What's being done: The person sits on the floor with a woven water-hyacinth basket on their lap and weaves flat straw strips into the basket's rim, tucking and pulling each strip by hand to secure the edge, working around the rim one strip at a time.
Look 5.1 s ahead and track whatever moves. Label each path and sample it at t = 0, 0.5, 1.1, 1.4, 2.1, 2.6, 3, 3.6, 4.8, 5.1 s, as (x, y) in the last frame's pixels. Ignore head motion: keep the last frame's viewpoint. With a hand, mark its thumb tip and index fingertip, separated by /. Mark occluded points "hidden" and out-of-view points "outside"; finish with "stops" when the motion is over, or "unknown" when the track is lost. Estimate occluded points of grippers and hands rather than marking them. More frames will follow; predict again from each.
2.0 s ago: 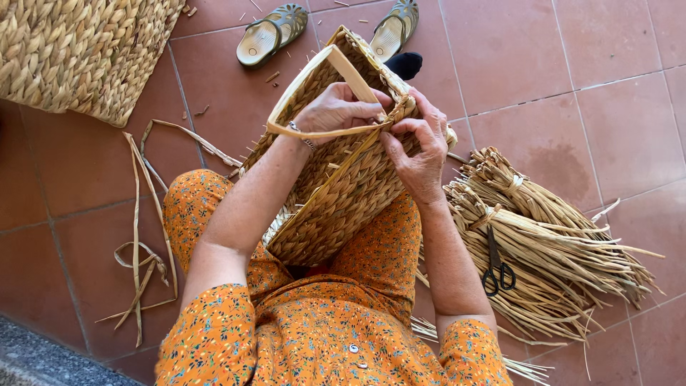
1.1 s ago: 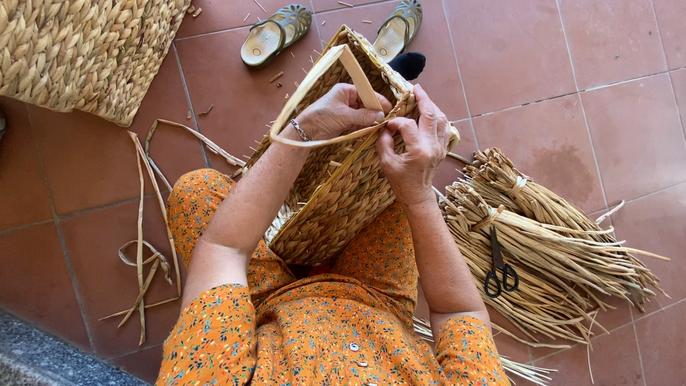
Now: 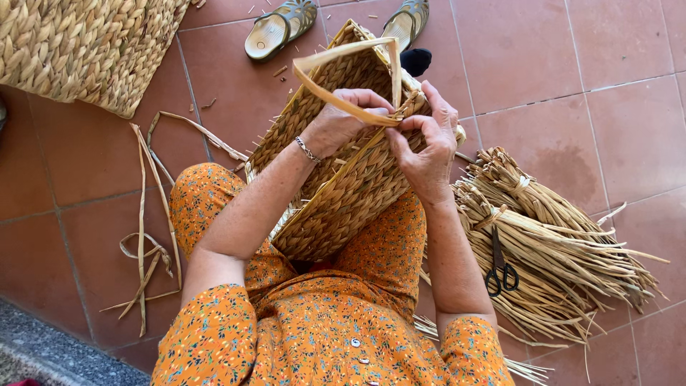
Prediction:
rectangular woven water-hyacinth basket: (348, 146) (356, 154) (365, 163) (377, 168) (398, 179) (426, 192) (404, 184) (412, 195) (419, 193) (408, 198)
long flat straw strip: (311, 62) (309, 94) (319, 108) (331, 119) (443, 173) (471, 228) (455, 198) (446, 205) (423, 194) (413, 157)
left hand: (387, 112)/(391, 112) (401, 131)/(397, 120) (405, 137)/(404, 122) (419, 152)/(417, 141) (436, 161)/(431, 159) (460, 174)/(461, 166) (445, 158)/(439, 161) (441, 184)/(442, 178) (424, 153)/(435, 162) (379, 134)/(389, 136)
right hand: (391, 129)/(403, 124) (405, 137)/(411, 137) (411, 146)/(421, 145) (424, 164)/(434, 167) (468, 264)/(473, 266) (487, 302)/(491, 301) (462, 216)/(474, 198) (441, 212)/(444, 220) (463, 178)/(475, 163) (454, 176)/(465, 162)

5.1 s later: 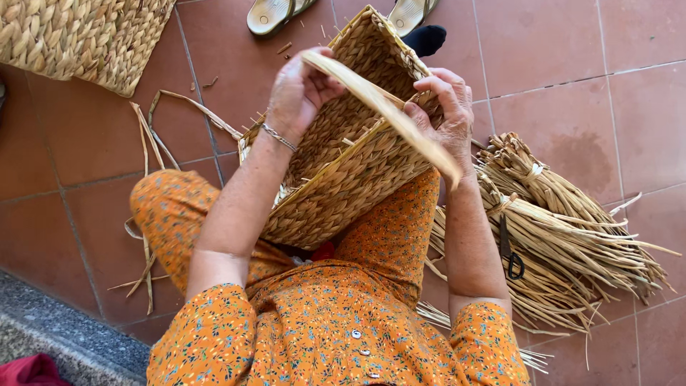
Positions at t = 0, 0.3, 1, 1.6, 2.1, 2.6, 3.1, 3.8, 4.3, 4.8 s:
rectangular woven water-hyacinth basket: (345, 137) (351, 149) (360, 156) (360, 161) (362, 163) (361, 172) (362, 177) (365, 183) (364, 179) (368, 187)
long flat straw strip: (359, 86) (303, 69) (317, 73) (369, 89) (384, 90) (393, 108) (373, 122) (406, 155) (427, 215) (419, 191)
left hand: (311, 52)/(325, 55) (259, 43)/(266, 43) (228, 42)/(230, 32) (382, 107)/(387, 109) (404, 136)/(404, 124) (407, 146)/(409, 134) (408, 151)/(408, 145) (410, 157)/(414, 148) (406, 156)/(410, 146) (408, 165)/(401, 164)
right hand: (407, 106)/(419, 83) (398, 134)/(417, 98) (413, 140)/(450, 97) (406, 141)/(447, 104) (410, 145)/(447, 109) (411, 155)/(452, 120) (407, 169)/(418, 162) (443, 223)/(444, 226) (452, 281)/(455, 282) (417, 201)/(421, 200)

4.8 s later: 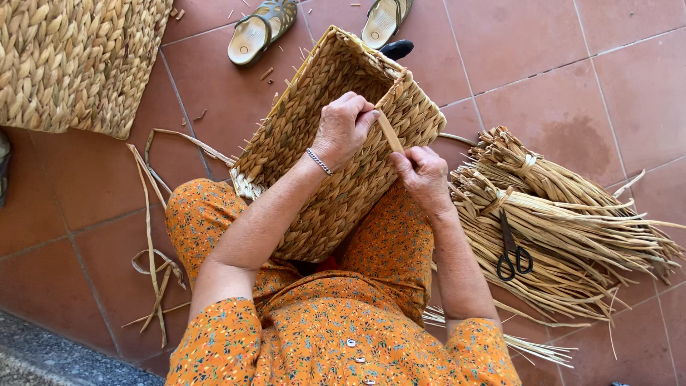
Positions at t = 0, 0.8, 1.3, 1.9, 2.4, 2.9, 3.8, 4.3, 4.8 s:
rectangular woven water-hyacinth basket: (334, 145) (333, 145) (326, 146) (329, 169) (362, 234) (369, 259) stops
long flat straw strip: (394, 145) (378, 194) (342, 129) (285, 82) hidden hidden (383, 223) (375, 220) (419, 242)
left hand: (377, 113)/(369, 113) (378, 122)/(371, 119) (357, 90)/(359, 103) (264, 49)/(265, 47) unknown
right hand: (395, 157)/(399, 157) (381, 179)/(375, 188) (378, 110)/(399, 64) (374, 146)/(403, 99) (407, 215)/(433, 180) (417, 242)/(445, 205) (415, 244)/(451, 211) (414, 251)/(435, 245) (437, 259)/(439, 262)

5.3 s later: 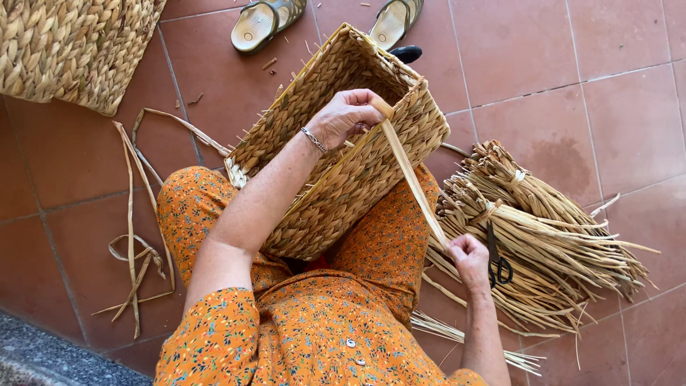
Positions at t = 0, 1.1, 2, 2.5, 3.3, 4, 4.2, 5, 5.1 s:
long flat straw strip: (413, 180) (395, 153) (350, 179) (346, 117) (296, 50) (333, 82) (322, 81) (337, 85) (341, 87)
left hand: (381, 116)/(380, 108) (381, 122)/(385, 109) (376, 105)/(377, 96) (333, 67)/(343, 73) (259, 17)/outside (334, 69)/(347, 84) (366, 107)/(364, 99) (379, 117)/(376, 111) (380, 117)/(377, 111)
right hand: (450, 245)/(453, 249) (390, 169)/(402, 182) (384, 144)/(391, 141) (386, 107)/(398, 88) (379, 129)/(404, 78) (382, 127)/(407, 76) (381, 125)/(405, 76) (376, 125)/(410, 77) (376, 123)/(415, 75)

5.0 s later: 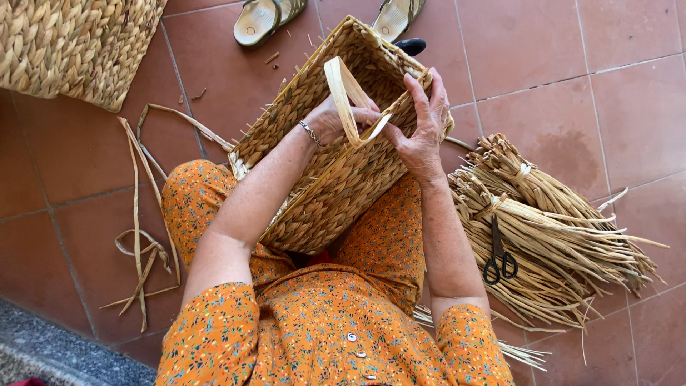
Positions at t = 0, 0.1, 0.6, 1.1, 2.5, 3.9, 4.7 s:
long flat straw strip: (337, 86) (341, 88) (346, 86) (387, 135) (399, 183) (393, 198) (391, 211)
left hand: (378, 117)/(376, 111) (380, 117)/(376, 111) (379, 108)/(378, 105) (382, 111)/(385, 107) (375, 111)/(377, 108) (386, 106)/(381, 107) (389, 107)/(386, 98)
right hand: (376, 125)/(408, 77) (376, 124)/(413, 75) (378, 128)/(389, 128) (412, 178)/(415, 178) (398, 175)/(406, 182) (391, 198)/(398, 202) (390, 206)/(397, 209)

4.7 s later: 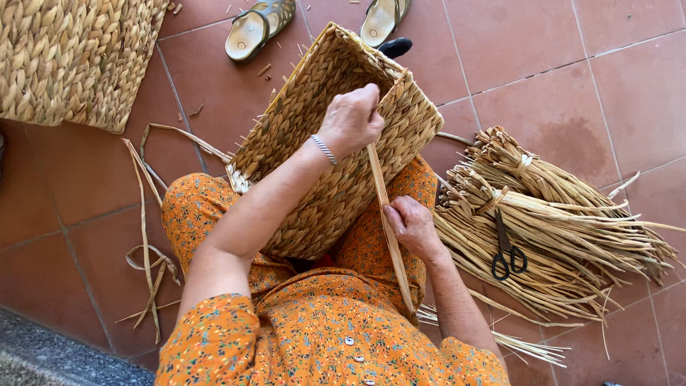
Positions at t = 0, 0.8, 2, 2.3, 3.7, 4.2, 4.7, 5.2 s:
long flat straw strip: (386, 214) (390, 187) (335, 173) (273, 126) (303, 79) (323, 72) (330, 63) (344, 61)
left hand: (376, 111)/(372, 103) (362, 124)/(358, 122) (353, 112)/(351, 112) (330, 91)/(334, 97) (327, 95)/(332, 95) (350, 110)/(348, 100) (357, 110)/(355, 102) (365, 113)/(363, 105)
right hand: (385, 209)/(393, 212) (377, 172)/(385, 184) (391, 127)/(384, 116) (368, 121)/(384, 73) (363, 127)/(386, 70) (363, 127)/(385, 70) (363, 127)/(394, 70) (362, 124)/(398, 96)

